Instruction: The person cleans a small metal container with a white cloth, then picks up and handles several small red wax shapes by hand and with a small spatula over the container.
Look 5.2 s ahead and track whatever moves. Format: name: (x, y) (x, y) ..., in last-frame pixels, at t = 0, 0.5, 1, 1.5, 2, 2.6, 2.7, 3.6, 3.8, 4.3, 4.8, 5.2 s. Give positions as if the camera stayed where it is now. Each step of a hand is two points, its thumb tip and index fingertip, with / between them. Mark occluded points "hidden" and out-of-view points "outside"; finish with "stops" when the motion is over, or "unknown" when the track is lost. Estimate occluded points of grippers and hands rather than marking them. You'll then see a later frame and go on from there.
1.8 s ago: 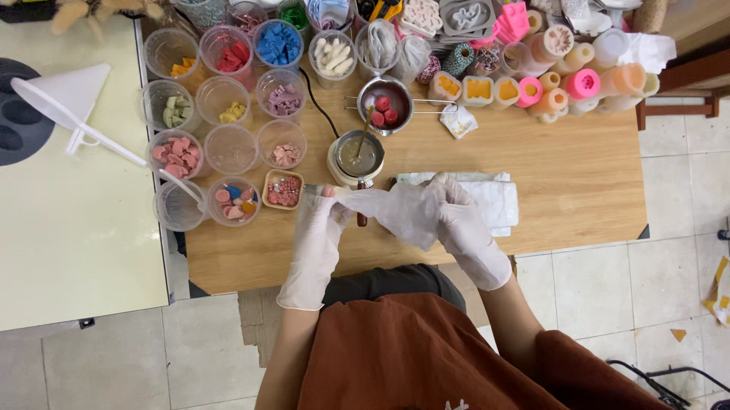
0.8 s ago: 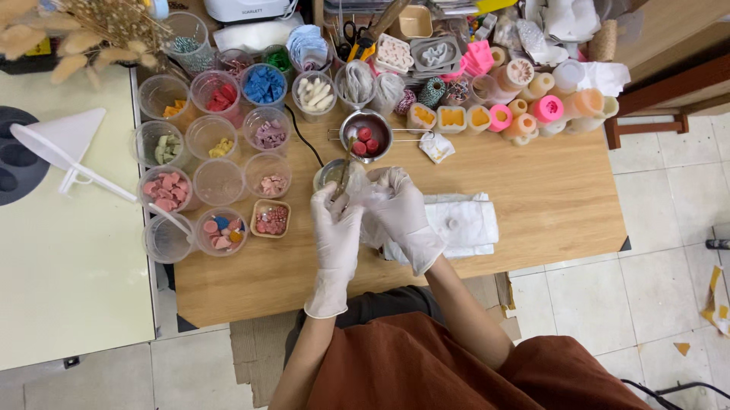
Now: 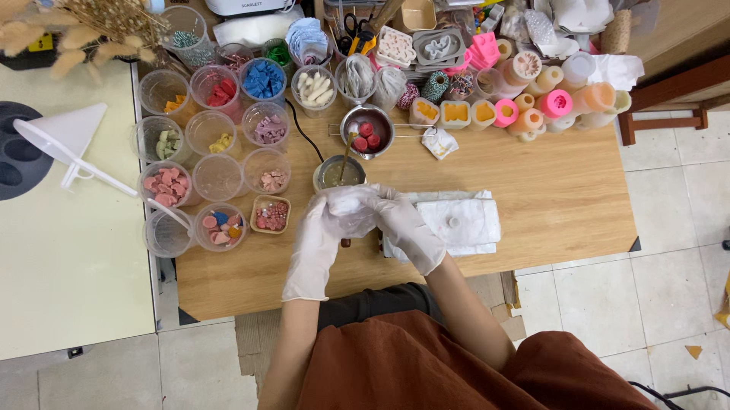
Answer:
translucent plastic piping bag: (351, 212) (355, 201) (353, 195) (344, 185) (339, 164) (336, 160) (336, 160) (332, 158) (330, 156) stops
left hand: (321, 195)/(335, 189) (341, 187)/(340, 182) (331, 181)/(332, 180) (330, 171)/(332, 167) (342, 169)/(333, 153) (340, 171)/(337, 171) (341, 170)/(334, 173) (343, 175)/(336, 163) (339, 173)/(333, 161) (339, 170)/(327, 172) (360, 185)/(340, 171) (349, 188)/(332, 171)
right hand: (363, 195)/(357, 190) (365, 183)/(360, 179) (364, 196)/(365, 179) (355, 179)/(356, 170) (345, 154)/(346, 149) (344, 142)/(340, 141) (343, 145)/(338, 140) (345, 148)/(338, 137) (341, 148)/(335, 139) (335, 144)/(332, 137) (337, 148)/(331, 143) (329, 147)/(327, 142)

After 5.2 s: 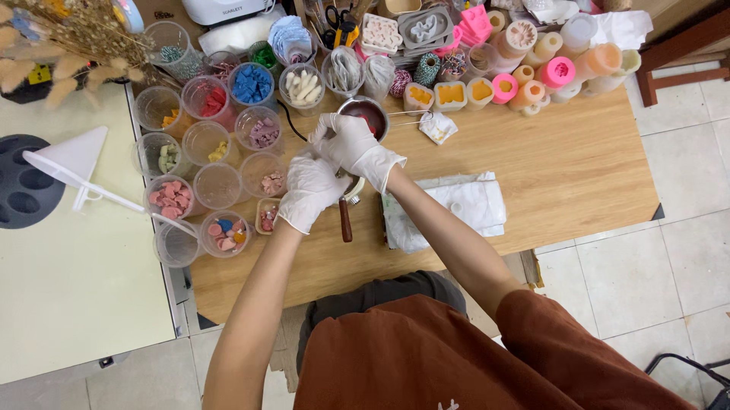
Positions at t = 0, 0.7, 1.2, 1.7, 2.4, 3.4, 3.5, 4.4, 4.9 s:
translucent plastic piping bag: (322, 149) (326, 170) (326, 183) (318, 191) (317, 188) (319, 196) (319, 195) (311, 201) (312, 203)
left hand: (348, 181)/(330, 166) (320, 162)/(338, 154) (320, 181)/(329, 170) (319, 202)/(326, 184) (314, 195)/(317, 177) (307, 206)/(322, 196) (308, 198)/(324, 184) (314, 183)/(326, 171) (330, 181)/(334, 172)
right hand: (320, 143)/(318, 139) (331, 196)/(337, 177) (332, 200)/(332, 192) (333, 203)/(332, 196) (325, 204)/(320, 195) (326, 235)/(315, 221) (328, 234)/(312, 218) (329, 236)/(315, 221) (328, 231)/(314, 219)

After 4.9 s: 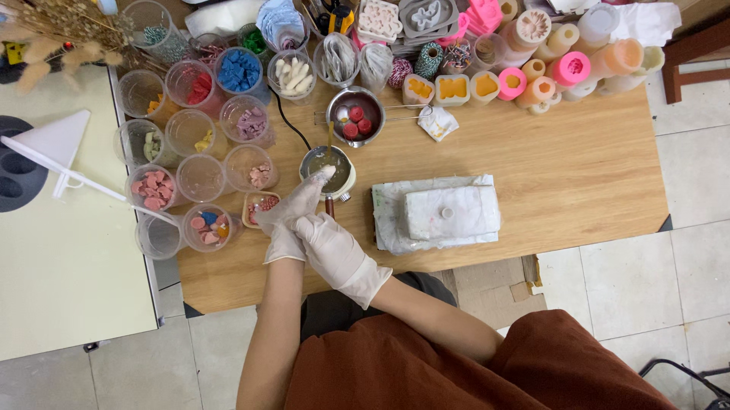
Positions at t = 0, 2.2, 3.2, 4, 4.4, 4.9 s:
translucent plastic piping bag: (294, 205) (269, 201) (262, 216) (268, 210) (251, 219) (248, 248)
small metal piping nozzle: hidden (312, 173) (305, 179) (309, 178) (310, 176) (330, 160)
left hand: (317, 179)/(324, 169) (278, 192)/(310, 173) (258, 189)/(288, 178) (301, 189)/(305, 185) (285, 195)/(290, 190) (270, 220)/(279, 216)
right hand: (306, 240)/(290, 229) (326, 171)/(321, 163) (320, 179)/(312, 168) (317, 180)/(313, 172) (322, 175)/(317, 166) (325, 165)/(325, 154)

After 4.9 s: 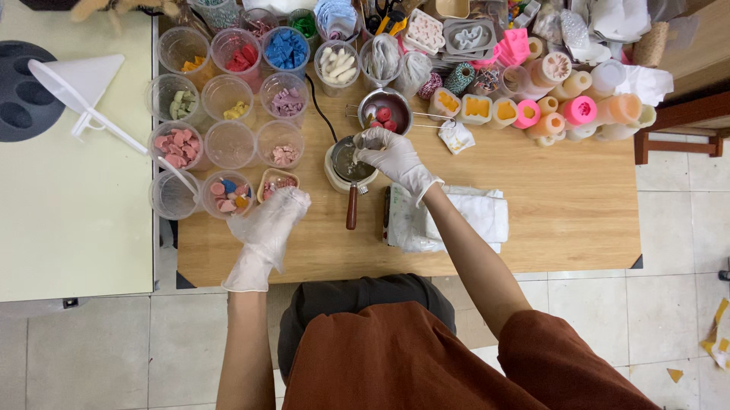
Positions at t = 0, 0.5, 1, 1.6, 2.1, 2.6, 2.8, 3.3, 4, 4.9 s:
translucent plastic piping bag: (269, 223) (291, 252) (285, 268) (257, 264) (251, 259) (231, 265) (213, 263) (195, 256) (40, 254) (64, 202)
small metal piping nozzle: (363, 151) (377, 152) (390, 148) (390, 152) (385, 154) (382, 156) (379, 157) (379, 157) (380, 150) (379, 148)
left hand: (298, 198)/(303, 197) (313, 231)/(313, 225) (313, 252)/(311, 237) (278, 246)/(275, 248) (271, 264)/(271, 246) (248, 265)/(258, 246) (229, 256)/(228, 244) (186, 246)/(193, 239) (75, 249)/(69, 240) (104, 209)/(97, 215)
right hand: (358, 155)/(359, 145) (376, 142)/(372, 143) (397, 144)/(391, 148) (397, 146)/(389, 156) (393, 149)/(385, 159) (389, 151)/(383, 160) (387, 151)/(382, 160) (386, 150)/(380, 160) (387, 143)/(381, 151) (387, 143)/(381, 152)

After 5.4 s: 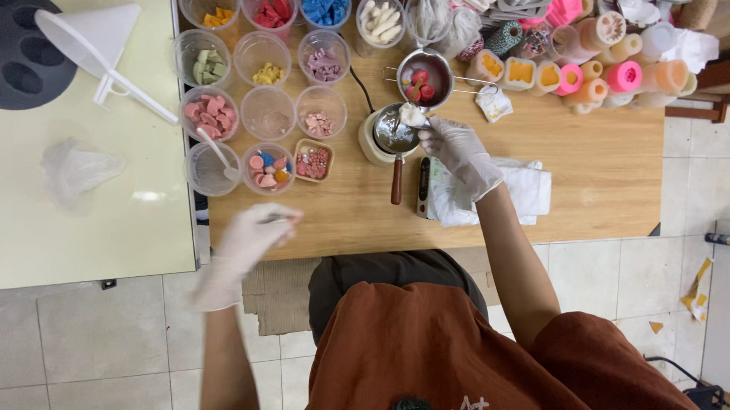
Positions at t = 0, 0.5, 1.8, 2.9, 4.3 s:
small metal piping nozzle: (424, 123) (448, 132) (476, 135) (434, 112) (506, 149)
left hand: (283, 225)/(291, 216) (359, 183)/(366, 167) (391, 147)/(394, 137) (428, 127)/(430, 113) (415, 129)/(421, 114)
right hand: (435, 118)/(426, 124) (461, 128)/(452, 133) (489, 136)/(478, 131) (437, 122)/(434, 113) (519, 153)/(508, 137)

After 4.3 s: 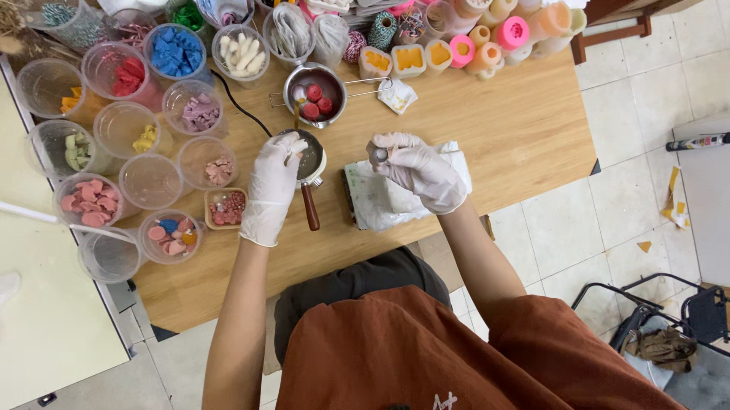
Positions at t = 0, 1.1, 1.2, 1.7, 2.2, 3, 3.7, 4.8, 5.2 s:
small metal piping nozzle: (379, 154) (324, 141) (325, 144) (313, 144) (313, 151) (315, 152) (314, 152) (315, 144) (316, 145)
left hand: (298, 155)/(298, 139) (294, 154)/(292, 133) (298, 154)/(296, 131) (310, 154)/(304, 132) (313, 156)/(309, 148) (312, 158)/(312, 157) (314, 156)/(317, 154) (319, 149)/(320, 149) (318, 148)/(318, 149)
right hand: (391, 154)/(377, 142) (311, 153)/(315, 132) (305, 158)/(317, 137) (305, 147)/(304, 145) (307, 152)/(307, 151) (309, 154)/(309, 152) (311, 153)/(313, 150) (318, 140)/(318, 144) (317, 141)/(314, 145)

